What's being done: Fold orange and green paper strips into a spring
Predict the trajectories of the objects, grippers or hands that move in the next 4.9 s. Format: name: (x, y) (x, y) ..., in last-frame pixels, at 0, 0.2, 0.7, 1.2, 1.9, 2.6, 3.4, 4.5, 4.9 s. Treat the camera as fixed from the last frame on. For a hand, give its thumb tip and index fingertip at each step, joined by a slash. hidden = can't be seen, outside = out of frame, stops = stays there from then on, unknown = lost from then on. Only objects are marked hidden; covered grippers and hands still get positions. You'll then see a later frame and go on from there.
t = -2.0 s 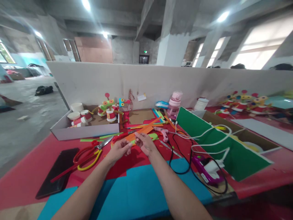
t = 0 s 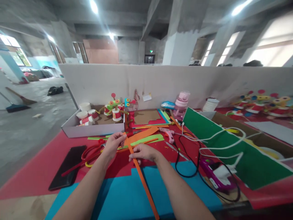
orange paper strip: (141, 175) (141, 175) (148, 172) (148, 173) (148, 173) (148, 174) (135, 160) (130, 153) (135, 153)
left hand: (128, 135)/(125, 139) (131, 137)/(127, 140) (129, 136)/(128, 139) (132, 139)/(129, 143) (128, 136)/(126, 139) (129, 137)/(126, 141) (121, 132)/(118, 137) (109, 125)/(107, 128) (128, 135)/(127, 139)
right hand: (128, 154)/(129, 159) (132, 139)/(128, 147) (129, 141)/(129, 148) (130, 141)/(130, 147) (129, 144)/(127, 151) (128, 144)/(127, 152) (125, 147)/(125, 155) (138, 134)/(134, 143) (127, 145)/(127, 152)

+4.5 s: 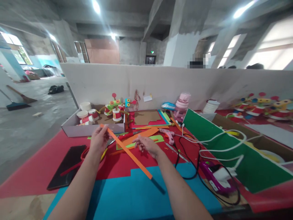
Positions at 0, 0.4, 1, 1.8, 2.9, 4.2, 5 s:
orange paper strip: (129, 153) (134, 154) (137, 162) (124, 155) (128, 167) (119, 157) (123, 155)
left hand: (109, 125)/(107, 128) (127, 136)/(126, 140) (119, 132)/(116, 137) (130, 138)/(128, 143) (139, 146)/(137, 152) (122, 135)/(123, 135) (127, 133)/(128, 137)
right hand: (138, 134)/(134, 143) (127, 146)/(127, 152) (128, 153)/(129, 161) (130, 142)/(131, 148) (135, 141)/(137, 143) (142, 141)/(141, 140) (134, 136)/(135, 143)

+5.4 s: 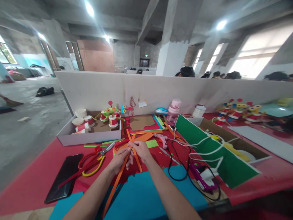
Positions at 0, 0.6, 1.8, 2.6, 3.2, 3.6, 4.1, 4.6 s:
orange paper strip: (121, 171) (123, 166) (119, 173) (149, 131) hidden hidden hidden hidden
orange paper strip: (135, 152) (134, 151) (142, 176) (150, 162) hidden hidden hidden hidden
light green paper strip: (150, 144) (150, 144) (150, 144) (150, 144) (150, 144) (150, 144) (143, 146) (143, 148)
left hand: (132, 147)/(133, 154) (125, 143)/(126, 145) (129, 145)/(126, 149) (145, 131)/(145, 134) (134, 137)/(134, 138) (131, 148)/(133, 151) (132, 147)/(132, 148) (132, 145)/(132, 147)
right hand: (129, 141)/(130, 149) (131, 134)/(132, 137) (129, 156)/(129, 161) (157, 141)/(150, 143) (158, 140)/(152, 141) (139, 147)/(140, 154) (138, 148)/(139, 155) (146, 143)/(143, 148)

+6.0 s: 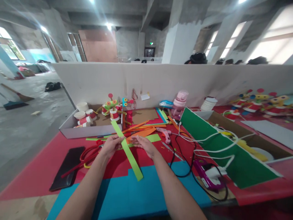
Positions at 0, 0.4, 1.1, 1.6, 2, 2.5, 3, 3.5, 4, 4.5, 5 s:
light green paper strip: (127, 150) (143, 165) (144, 163) (143, 166) (143, 166) (144, 167) (144, 167) (144, 166) (143, 166) (141, 162) (134, 142)
left hand: (125, 137)/(124, 140) (136, 142)/(133, 149) (130, 139)/(127, 142) (129, 139)/(126, 143) (128, 136)/(125, 140) (125, 141)/(125, 140) (126, 141)/(124, 141) (127, 141)/(126, 139) (129, 140)/(127, 142) (124, 135)/(122, 137) (117, 132)/(117, 133)
right hand: (136, 136)/(131, 139) (134, 137)/(132, 140) (131, 139)/(132, 141) (130, 140)/(129, 142) (128, 142)/(128, 141) (127, 145)/(128, 144) (126, 144)/(126, 144) (128, 141)/(129, 142) (128, 142)/(128, 143) (127, 143)/(128, 139) (130, 142)/(131, 141)

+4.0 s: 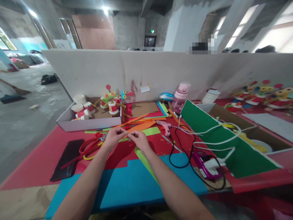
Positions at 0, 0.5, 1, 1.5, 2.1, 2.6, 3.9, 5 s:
light green paper strip: (143, 158) (141, 154) (135, 133) (135, 133) (125, 152) (121, 166) (135, 149) (137, 153)
left hand: (128, 133)/(126, 135) (123, 128)/(121, 130) (116, 124)/(116, 126) (116, 124)/(115, 125) (106, 124)/(103, 125) (124, 131)/(123, 133) (122, 125)/(121, 128) (129, 132)/(127, 135)
right hand: (127, 134)/(128, 136) (126, 136)/(128, 132) (130, 134)/(131, 133) (132, 133)/(134, 134) (136, 141)/(136, 145) (124, 136)/(123, 137) (130, 130)/(133, 134) (128, 133)/(128, 136)

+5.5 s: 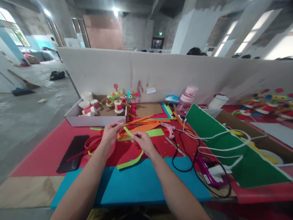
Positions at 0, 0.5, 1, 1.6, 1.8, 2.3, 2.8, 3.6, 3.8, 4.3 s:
light green paper strip: (141, 153) (137, 148) (138, 134) (138, 135) (137, 142) (139, 145) (140, 144) (141, 146) (141, 146) (140, 143)
left hand: (123, 123)/(121, 126) (129, 127)/(128, 129) (122, 122)/(121, 123) (122, 121)/(120, 122) (124, 124)/(123, 126) (127, 124)/(125, 126) (126, 124)/(125, 126) (134, 132)/(133, 134) (133, 131)/(131, 134) (115, 120)/(114, 122)
right hand: (131, 135)/(132, 137) (131, 135)/(132, 131) (134, 132)/(135, 133) (133, 133)/(137, 130) (137, 129)/(133, 128) (130, 136)/(129, 135) (132, 134)/(131, 134) stops

